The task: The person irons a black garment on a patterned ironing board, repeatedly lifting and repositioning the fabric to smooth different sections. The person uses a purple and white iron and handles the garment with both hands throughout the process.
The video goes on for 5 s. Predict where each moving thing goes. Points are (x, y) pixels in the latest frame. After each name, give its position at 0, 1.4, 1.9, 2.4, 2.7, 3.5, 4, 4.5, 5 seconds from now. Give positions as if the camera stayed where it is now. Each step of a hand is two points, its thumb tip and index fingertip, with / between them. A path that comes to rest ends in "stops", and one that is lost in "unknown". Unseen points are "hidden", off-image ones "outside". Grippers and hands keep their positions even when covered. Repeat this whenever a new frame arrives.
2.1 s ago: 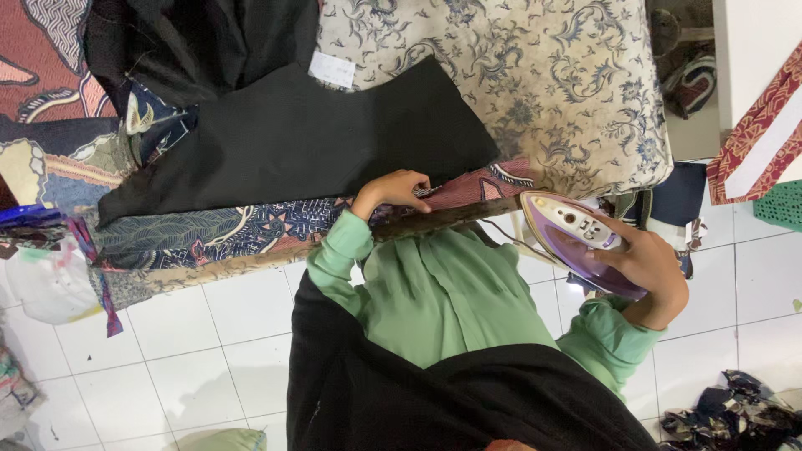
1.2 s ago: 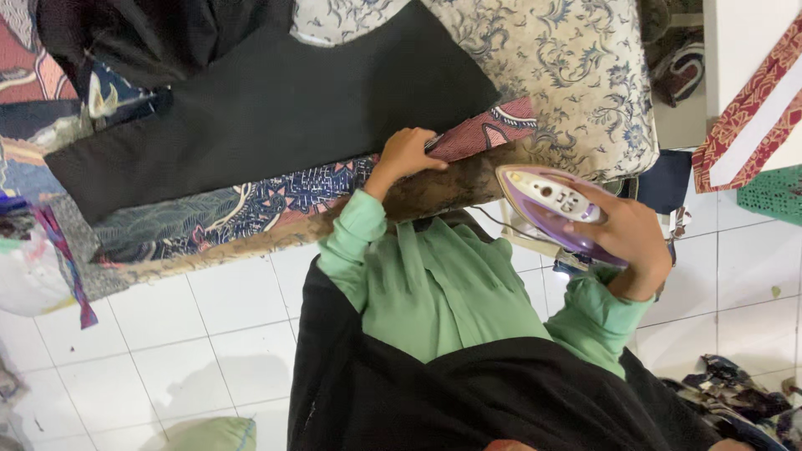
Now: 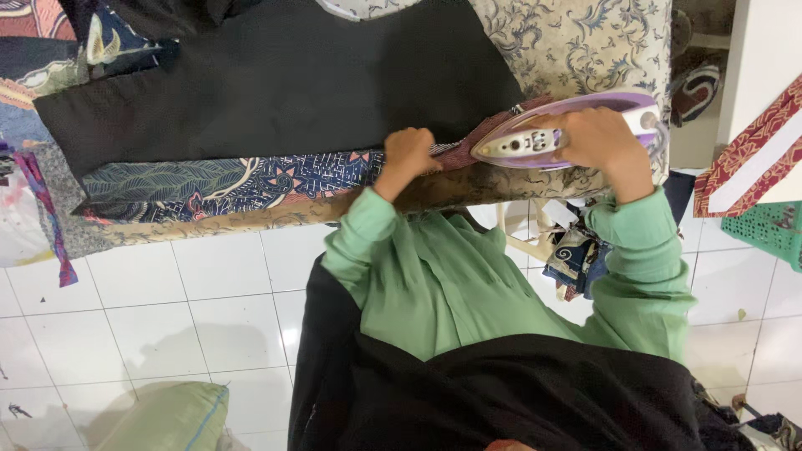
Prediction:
purple and white iron: (564, 133) (492, 159) (469, 159) (445, 169) (440, 167) (383, 177) (345, 190) (341, 188) (349, 189)
black-lined batik garment panel with armhole: (294, 106) (298, 110) (300, 105) (302, 104) (314, 99) (321, 94) (297, 96) (311, 90) (334, 87)
left hand: (441, 169)/(428, 145) (390, 180)/(381, 161) (341, 193)/(332, 174) (349, 149)/(338, 114) (340, 181)/(334, 162) (265, 202)/(255, 180) (258, 166)/(239, 135) (261, 176)/(250, 145) (272, 201)/(267, 177)
right hand: (557, 153)/(538, 124) (474, 191)/(456, 153) (451, 187)/(433, 152) (422, 196)/(408, 158) (419, 195)/(405, 157) (365, 203)/(354, 166) (330, 214)/(315, 177) (318, 208)/(312, 170) (328, 208)/(324, 174)

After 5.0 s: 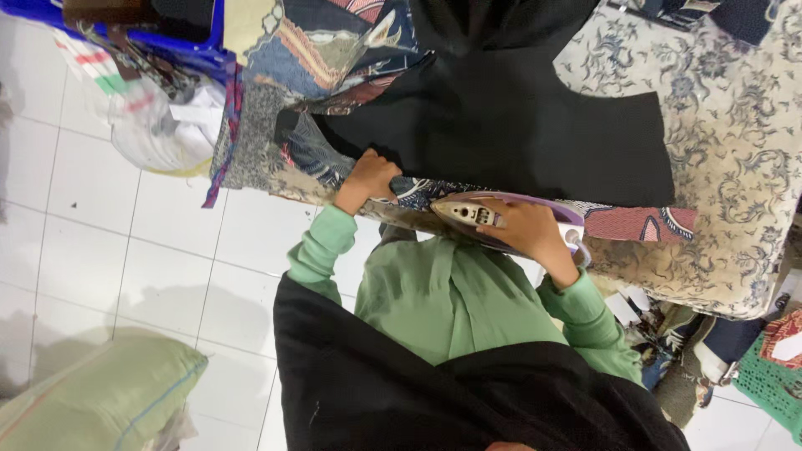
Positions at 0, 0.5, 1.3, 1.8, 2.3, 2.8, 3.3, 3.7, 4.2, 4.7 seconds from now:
purple and white iron: (508, 220) (487, 219) (483, 214) (466, 213) (456, 212) (452, 207) (429, 200) (409, 197) (386, 189) (373, 189)
black-lined batik garment panel with armhole: (495, 132) (499, 141) (503, 136) (506, 139) (507, 142) (505, 141) (512, 143) (506, 142) (504, 143) (491, 140)
left hand: (390, 200)/(395, 178) (394, 209)/(393, 192) (403, 171)/(410, 151) (368, 192)/(369, 174) (379, 176)/(360, 160) (350, 190)/(347, 165) (345, 188)/(344, 163) (331, 186)/(329, 160) (313, 184)/(307, 170) (301, 178)/(299, 171)
right hand: (483, 229)/(486, 199) (459, 232)/(463, 201) (456, 227)/(460, 198) (439, 224)/(444, 196) (430, 224)/(436, 197) (427, 217)/(432, 190) (403, 210)/(411, 184) (377, 209)/(382, 179) (355, 199)/(361, 173) (344, 202)/(353, 178)

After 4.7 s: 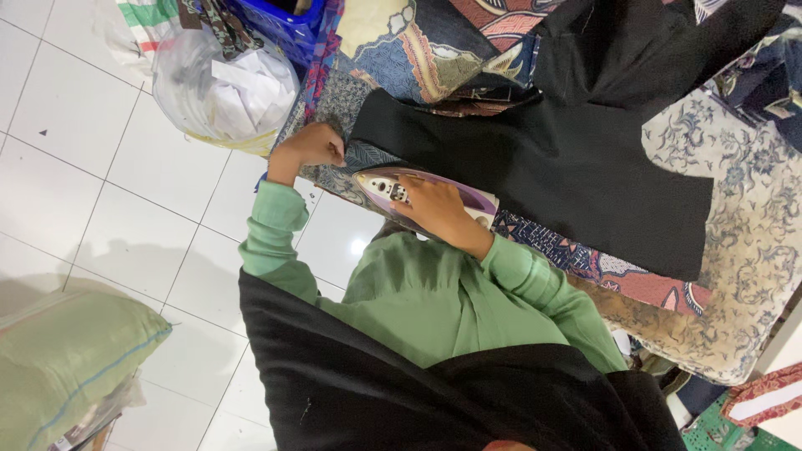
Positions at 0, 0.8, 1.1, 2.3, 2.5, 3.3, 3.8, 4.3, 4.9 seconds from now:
purple and white iron: (426, 199) (434, 208) (504, 236) (391, 190) (470, 220) (793, 314) (771, 319) outside outside
black-lined batik garment panel with armhole: (545, 175) (552, 184) (541, 179) (545, 183) (544, 177) (600, 217) (641, 225) (696, 280) (691, 303)
left hand: (340, 168)/(339, 159) (340, 158)/(324, 154) (339, 158)/(321, 155) (287, 156)/(294, 154) (329, 161)/(315, 160) (650, 301)/(643, 291) (542, 236)/(537, 207) (596, 298)/(619, 290) (691, 373)/(674, 321)
right hand: (395, 206)/(406, 184) (403, 214)/(406, 181) (473, 239)/(479, 209) (356, 191)/(361, 163) (436, 223)/(435, 191) (792, 334)/(790, 325) (751, 340)/(759, 325) (639, 317)/(661, 295) (724, 229)/(673, 209)

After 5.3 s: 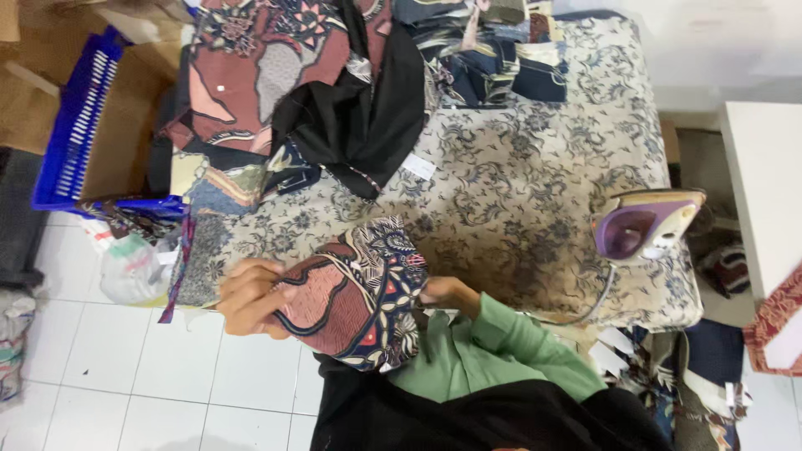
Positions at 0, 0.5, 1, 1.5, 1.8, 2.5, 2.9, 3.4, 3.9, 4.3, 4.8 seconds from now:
black-lined batik garment panel with armhole: (357, 294) (431, 248) (459, 175) (448, 222) (444, 230) (447, 242) outside outside outside (622, 346) (622, 346)
left hand: (284, 323)/(289, 284) (314, 266)/(318, 232) (342, 140)/(341, 132) (361, 268)/(370, 257) (377, 262)/(366, 251) (404, 271)/(405, 260) (523, 398)/(530, 402) outside outside/(650, 430) (535, 342)/(548, 332) (357, 262)/(353, 244)
right hand: (410, 270)/(386, 255) (576, 245)/(574, 202) (588, 170)/(590, 168) (520, 314)/(520, 298) (494, 273)/(499, 261) (449, 309)/(452, 277) outside outside outside outside (459, 279)/(462, 262)

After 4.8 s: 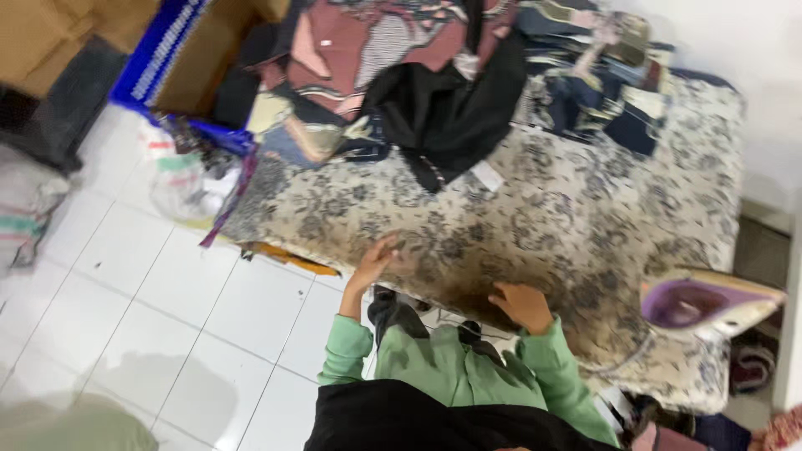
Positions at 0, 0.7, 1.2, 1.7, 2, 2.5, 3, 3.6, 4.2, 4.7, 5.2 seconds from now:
black-lined maroon batik garment panel: (370, 44) (370, 44) (370, 44) (388, 36) (385, 60) (374, 194) (354, 202) (434, 251) (417, 271) (502, 277) (407, 165)
left hand: (397, 252)/(397, 234) (308, 172)/(316, 156) unknown
right hand: (490, 299)/(495, 284) (453, 330)/(443, 314) (412, 352)/(407, 346) (400, 227)/(400, 216) (449, 192)/(433, 183) (430, 217)/(427, 186) (428, 258)/(436, 236) (448, 222)/(451, 198) (437, 289)/(425, 272) (636, 251)/(644, 229) (588, 215)/(591, 201)

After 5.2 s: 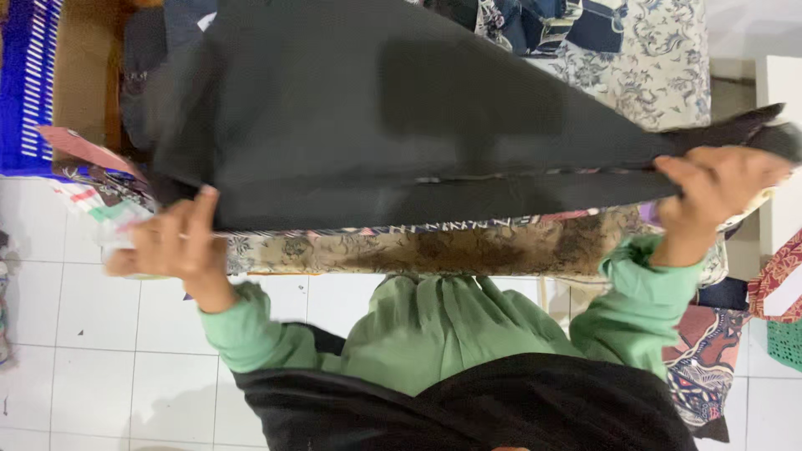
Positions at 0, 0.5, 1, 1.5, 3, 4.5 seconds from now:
purple and white iron: (699, 193) (699, 193) (699, 193) (699, 193) (694, 233) (457, 248)
black-lined maroon batik garment panel: (401, 132) (429, 174) (442, 171) (492, 190) (455, 198) (452, 174)
left hand: (195, 194)/(212, 183) (325, 259)/(328, 248) (313, 213)/(318, 199) (425, 206)/(424, 186) (320, 251)/(282, 260) (325, 246)/(313, 218)
right hand: (662, 180)/(665, 162) (562, 233)/(545, 223) (551, 186)/(554, 173) (555, 221)/(585, 206) (636, 243)/(633, 219) (436, 254)/(443, 230)

